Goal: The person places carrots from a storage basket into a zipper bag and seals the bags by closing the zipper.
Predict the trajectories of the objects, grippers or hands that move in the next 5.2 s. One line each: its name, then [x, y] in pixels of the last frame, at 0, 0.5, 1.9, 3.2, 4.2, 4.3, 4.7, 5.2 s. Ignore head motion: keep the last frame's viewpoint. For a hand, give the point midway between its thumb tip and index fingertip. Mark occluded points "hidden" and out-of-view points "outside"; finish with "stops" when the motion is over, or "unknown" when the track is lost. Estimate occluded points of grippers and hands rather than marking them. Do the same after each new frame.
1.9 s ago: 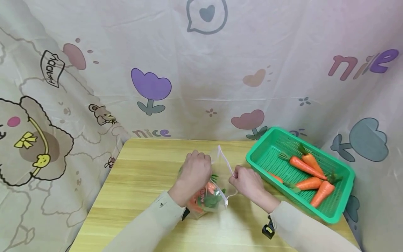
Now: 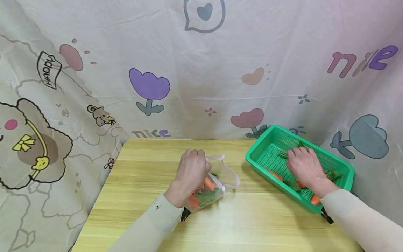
red-orange carrot with green top: [301, 163] [299, 162] [300, 159] [247, 168] [213, 177] [208, 178] [204, 175] hidden
left hand: [198, 166] [198, 166] [197, 166] [194, 165] [200, 165] [198, 164] [193, 160] [199, 164]
right hand: [290, 160] [306, 163] [311, 166] [261, 171] [208, 177] [209, 176] [229, 173] [220, 174]

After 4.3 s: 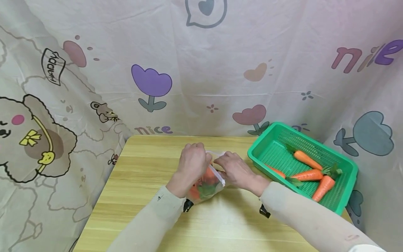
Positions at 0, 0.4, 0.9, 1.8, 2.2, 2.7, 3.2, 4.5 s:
clear zipper bag: [208, 183] [208, 178] [211, 175] [208, 178] stops
right hand: [211, 170] [232, 167] [223, 168] [222, 171] [228, 170] [229, 170] [229, 169] [304, 155]

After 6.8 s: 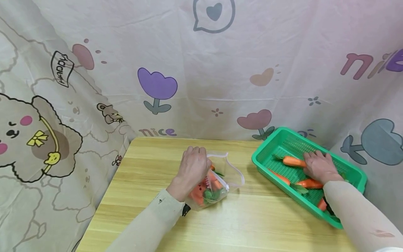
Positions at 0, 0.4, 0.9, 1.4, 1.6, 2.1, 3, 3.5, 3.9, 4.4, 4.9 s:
light orange carrot with green top: [296, 162] [294, 160] [293, 149] [271, 151] [258, 157] [224, 166] [214, 170] [215, 169] [212, 167] [215, 168] [216, 170]
left hand: [200, 162] [199, 162] [198, 161] [199, 160] [199, 160] [201, 160] [201, 158] [199, 159] [194, 155] stops
right hand: [303, 164] [302, 164] [302, 157] [281, 157] [268, 162] [232, 168] [216, 171] [233, 179] [228, 171] [228, 174] [235, 176]

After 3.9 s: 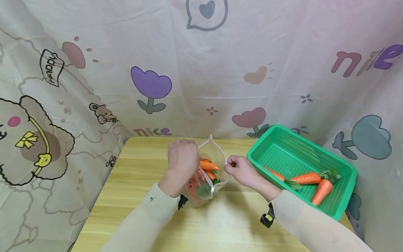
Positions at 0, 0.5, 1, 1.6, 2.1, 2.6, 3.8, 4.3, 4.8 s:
orange carrot with green leaves: [277, 176] [277, 176] [277, 176] [277, 176] [277, 176] [277, 176] [276, 168] stops
right hand: [223, 170] [223, 172] [230, 174] [231, 176] [237, 166] [273, 159] [282, 173] [284, 176] [285, 176]

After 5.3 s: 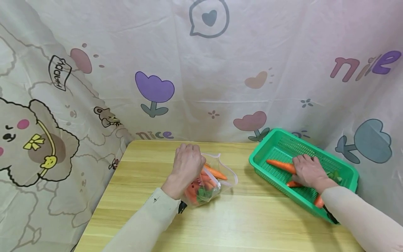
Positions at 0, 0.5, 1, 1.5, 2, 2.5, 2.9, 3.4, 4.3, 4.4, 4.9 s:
orange carrot with green leaves: [283, 166] [291, 152] [252, 155] [221, 163] [210, 166] [206, 170] [206, 170] [206, 165] [214, 174] stops
right hand: [292, 173] [302, 161] [266, 160] [232, 164] [210, 167] [218, 171] [225, 179] [228, 168] [234, 177] [234, 177] [271, 165]

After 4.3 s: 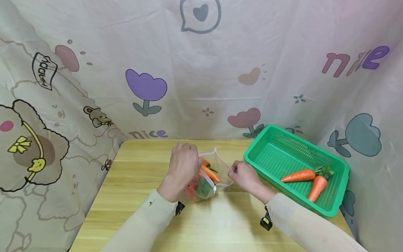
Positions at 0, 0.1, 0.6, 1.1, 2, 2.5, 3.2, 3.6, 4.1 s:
orange carrot with green leaves: [300, 176] [300, 176] [300, 176] [298, 175] [292, 168] [291, 163] [292, 154] [290, 146] [284, 143]
thick orange carrot with green leaves: [317, 188] [317, 188] [317, 188] [317, 188] [317, 188] [317, 188] [317, 188] [301, 181] [306, 186]
right hand: [229, 174] [229, 174] [266, 161] [302, 164] [306, 168] [304, 169] [303, 161] [301, 151] [294, 147]

